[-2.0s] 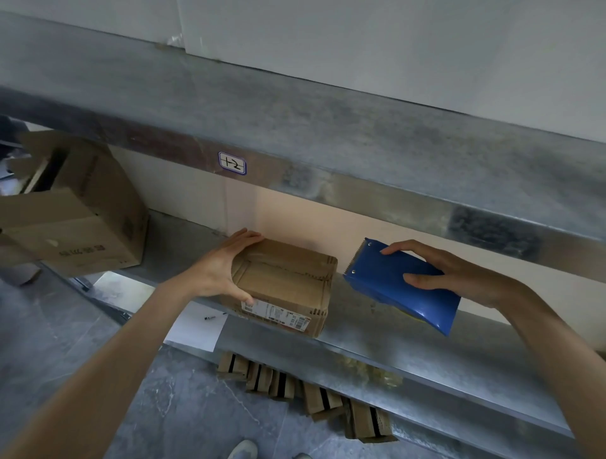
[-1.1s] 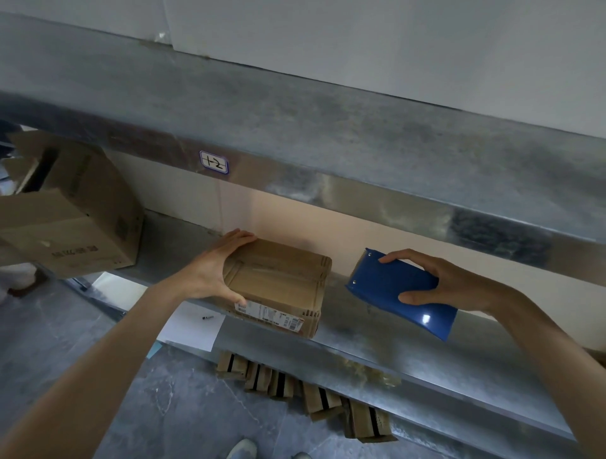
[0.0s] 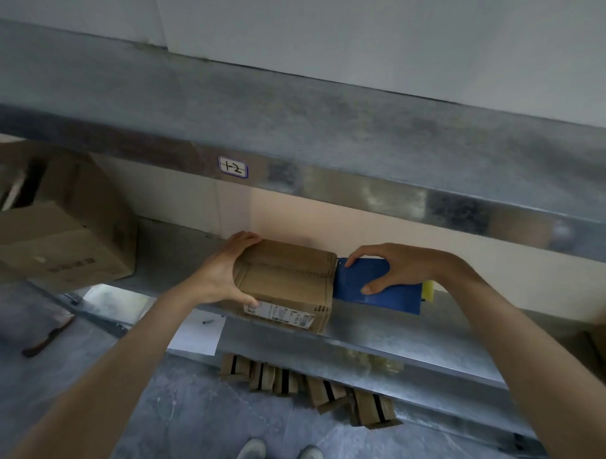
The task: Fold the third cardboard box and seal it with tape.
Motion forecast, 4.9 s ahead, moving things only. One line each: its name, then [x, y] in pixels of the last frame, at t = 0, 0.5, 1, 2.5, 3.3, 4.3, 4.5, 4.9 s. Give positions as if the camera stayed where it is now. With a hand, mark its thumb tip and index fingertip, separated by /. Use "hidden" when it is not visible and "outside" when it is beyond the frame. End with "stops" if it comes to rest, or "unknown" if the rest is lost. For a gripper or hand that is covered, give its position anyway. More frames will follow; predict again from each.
small brown cardboard box with white label: [285, 283] [283, 284] [274, 284] [275, 283] [272, 282] [265, 282] stops
blue tape dispenser: [381, 285] [366, 298] [359, 298] [351, 291] stops
left hand: [260, 305]/[263, 238] [260, 306]/[261, 236] [250, 305]/[250, 233] [251, 302]/[250, 235] [253, 302]/[248, 232] [247, 303]/[259, 248] [247, 304]/[262, 250] [250, 300]/[258, 246]
right hand: [357, 289]/[345, 266] [343, 296]/[341, 269] [350, 307]/[358, 271] [342, 286]/[359, 258] [300, 256]/[308, 236] [272, 289]/[266, 258] [272, 291]/[262, 265] [275, 280]/[274, 250]

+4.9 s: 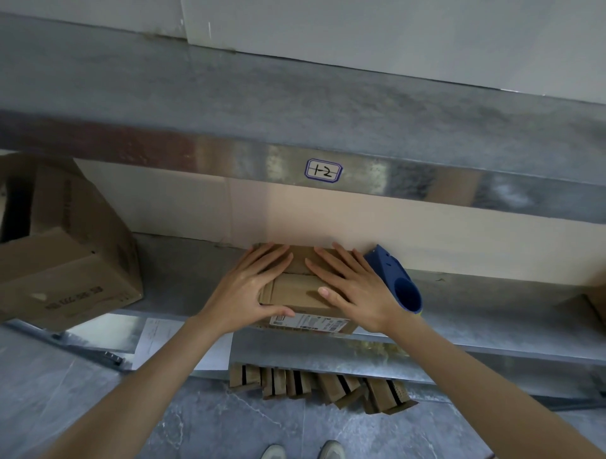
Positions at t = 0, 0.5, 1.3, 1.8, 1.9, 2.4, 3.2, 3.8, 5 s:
small brown cardboard box with white label: [306, 288] [306, 288] [308, 288] [293, 284] [284, 283] [281, 284] [300, 292] [309, 295] [309, 295]
left hand: [295, 310]/[290, 251] [295, 283]/[277, 239] [293, 272]/[268, 230] [275, 297]/[264, 239] [262, 290]/[252, 237] [252, 277]/[238, 247] [272, 281]/[244, 256] [294, 304]/[257, 273] [289, 321]/[260, 289]
right hand: [322, 286]/[310, 254] [331, 268]/[331, 242] [344, 255]/[349, 234] [334, 264]/[332, 247] [328, 268]/[330, 253] [318, 274]/[317, 246] [350, 266]/[341, 246] [380, 292]/[375, 263] [386, 294]/[372, 260]

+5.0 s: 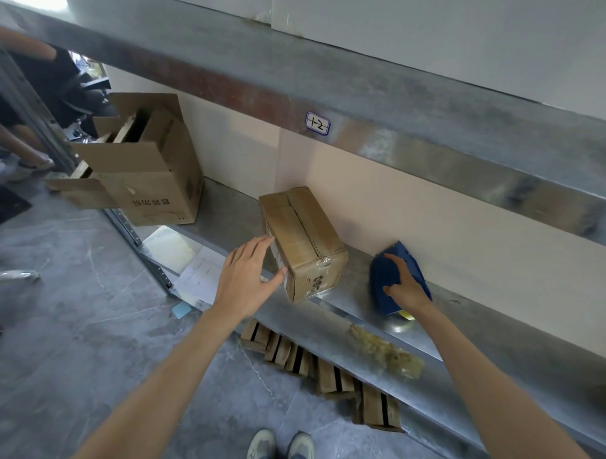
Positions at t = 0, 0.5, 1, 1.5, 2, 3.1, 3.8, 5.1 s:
blue tape dispenser: [399, 279] [404, 270] [364, 261] [331, 294] [335, 306] [381, 310] [378, 307] [363, 295]
left hand: [284, 265]/[272, 234] [304, 270]/[288, 240] [299, 258]/[297, 232] [281, 263]/[308, 244] [292, 274]/[306, 260] [283, 271]/[289, 259] [286, 271]/[293, 252] [282, 258]/[288, 256]
right hand: [388, 288]/[386, 255] [395, 276]/[387, 250] [352, 261]/[353, 236] [327, 301]/[313, 276] [329, 313]/[312, 289] [370, 312]/[355, 286] [365, 308]/[350, 285] [358, 300]/[344, 277]

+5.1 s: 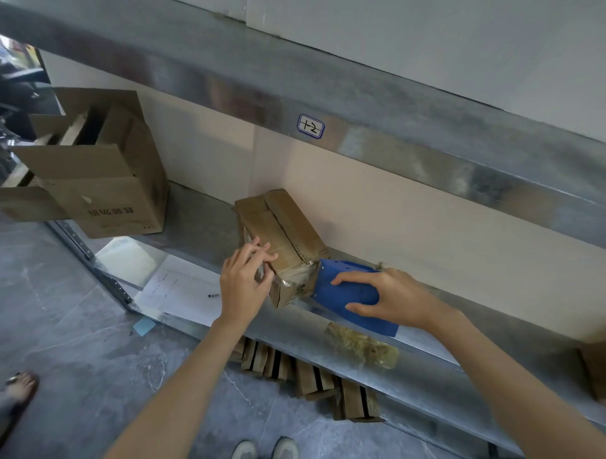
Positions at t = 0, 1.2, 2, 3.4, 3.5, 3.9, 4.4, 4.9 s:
blue tape dispenser: [355, 295] [356, 296] [349, 302] [338, 285] [343, 282] [396, 271] [377, 267] [343, 258]
left hand: [266, 264]/[272, 261] [266, 269]/[273, 262] [281, 290]/[276, 262] [266, 285]/[254, 255] stops
right hand: [347, 301]/[332, 279] [345, 302]/[332, 281] [346, 312]/[329, 287] [329, 293]/[303, 268] [334, 290]/[308, 267] [374, 281]/[351, 261] [346, 276]/[330, 250] [320, 270]/[311, 245]

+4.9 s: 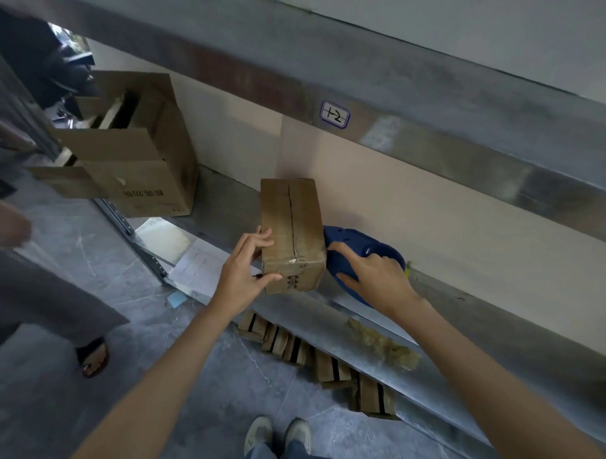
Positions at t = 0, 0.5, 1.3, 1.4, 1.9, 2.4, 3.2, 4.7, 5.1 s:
left hand: [284, 277]/[272, 243] [282, 277]/[270, 243] [285, 275]/[275, 243] [284, 274]/[275, 243] [282, 266]/[275, 242] [289, 254]/[280, 233] [275, 253]/[269, 228] [290, 256]/[273, 224] [257, 249]/[242, 223]
right hand: [341, 267]/[334, 239] [350, 269]/[354, 241] [350, 257]/[351, 224] [326, 264]/[326, 225] [303, 263]/[304, 233] [299, 248]/[313, 213] [316, 247]/[321, 217] [306, 255]/[315, 216] [301, 264]/[299, 235]

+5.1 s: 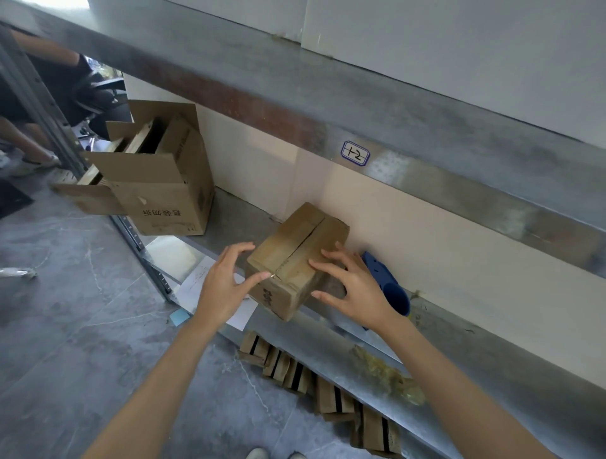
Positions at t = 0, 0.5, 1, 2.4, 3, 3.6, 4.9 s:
small brown cardboard box with white label: [296, 260] [291, 258] [299, 262] [298, 261] [299, 261] [300, 261] [312, 260]
left hand: [270, 272]/[256, 246] [272, 260]/[245, 228] [282, 242]/[257, 213] [287, 253]/[289, 228] [289, 252]/[284, 222] [281, 251]/[270, 222] [296, 266]/[278, 240]
right hand: [312, 290]/[311, 260] [310, 265]/[309, 239] [318, 253]/[324, 233] [314, 256]/[303, 236] [312, 261]/[297, 245] [332, 271]/[330, 244] [365, 304]/[369, 269]

